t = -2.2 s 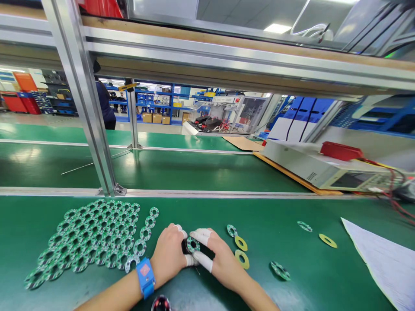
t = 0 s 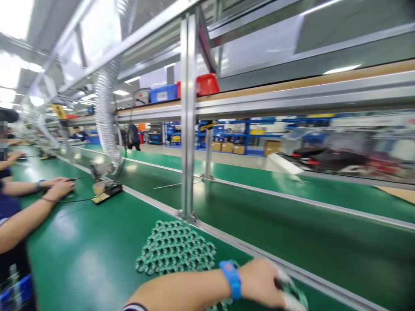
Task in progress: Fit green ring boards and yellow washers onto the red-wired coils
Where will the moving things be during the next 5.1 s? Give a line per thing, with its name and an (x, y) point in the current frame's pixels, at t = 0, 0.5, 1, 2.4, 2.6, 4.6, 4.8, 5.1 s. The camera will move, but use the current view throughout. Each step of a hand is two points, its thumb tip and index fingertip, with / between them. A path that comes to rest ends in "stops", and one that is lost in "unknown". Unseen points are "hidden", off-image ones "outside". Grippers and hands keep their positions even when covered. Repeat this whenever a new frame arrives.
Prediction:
black coil with red wires: (289, 292) (150, 187) stops
green ring board: (293, 290) (150, 185) stops
left hand: outside/(290, 295) (249, 241)/(239, 218) outside outside outside unknown

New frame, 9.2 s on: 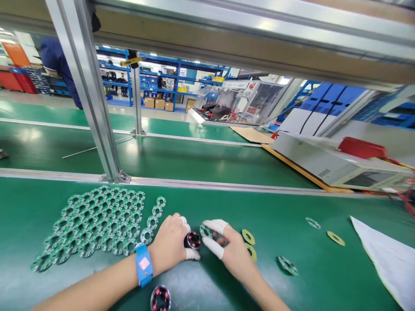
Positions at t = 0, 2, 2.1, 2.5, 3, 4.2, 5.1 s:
green ring board: (206, 232) hidden hidden (197, 238) stops
left hand: (201, 260)/(188, 240) (195, 245)/(186, 236) (199, 248)/(186, 237) (202, 250)/(188, 240) (199, 252)/(188, 241) stops

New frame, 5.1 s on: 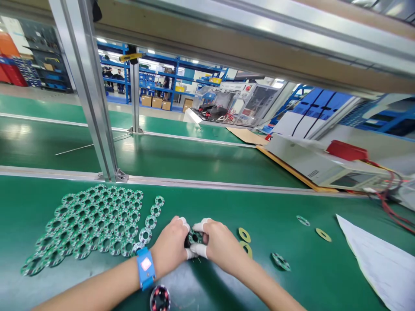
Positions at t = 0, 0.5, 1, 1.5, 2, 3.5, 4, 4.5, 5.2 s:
black coil with red wires: (193, 240) (193, 241) (197, 240) (194, 239) (193, 242) (0, 162) stops
green ring board: (196, 238) (194, 239) (197, 237) (195, 236) (193, 240) outside stops
black coil with red wires: (160, 299) (160, 299) (160, 299) (160, 299) (160, 299) (175, 262) hidden hidden hidden
strip of green ring boards: (150, 222) (150, 222) (150, 222) (150, 222) (150, 222) (150, 222) (150, 222) (177, 217) (200, 220)
left hand: (196, 248)/(190, 241) (196, 255)/(189, 235) (190, 252)/(190, 258) (196, 249)/(199, 227) (204, 252)/(197, 245) unknown
right hand: (197, 248)/(197, 245) (203, 255)/(194, 229) (201, 247)/(193, 234) (205, 231)/(200, 228) (203, 235)/(201, 241) (175, 272)/(167, 256) unknown

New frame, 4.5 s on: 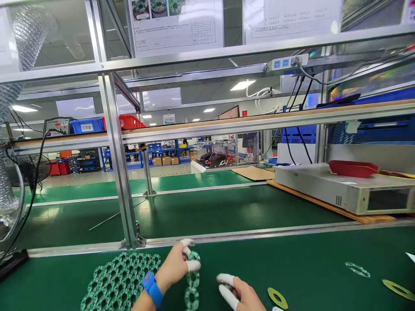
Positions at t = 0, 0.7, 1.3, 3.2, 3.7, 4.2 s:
strip of green ring boards: (193, 280) (215, 280) (215, 288) hidden hidden hidden
left hand: (197, 267)/(193, 246) (210, 281)/(213, 276) (208, 283)/(211, 283) unknown
right hand: (217, 282)/(216, 287) (222, 288)/(222, 298) (233, 284)/(226, 293) unknown

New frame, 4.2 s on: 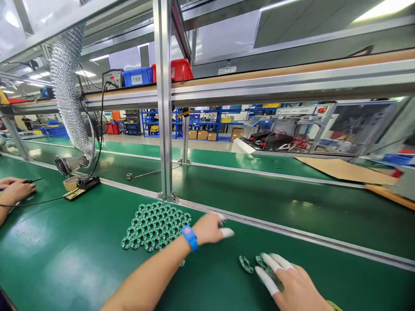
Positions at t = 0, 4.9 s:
left hand: (230, 235)/(225, 224) (236, 249)/(231, 240)

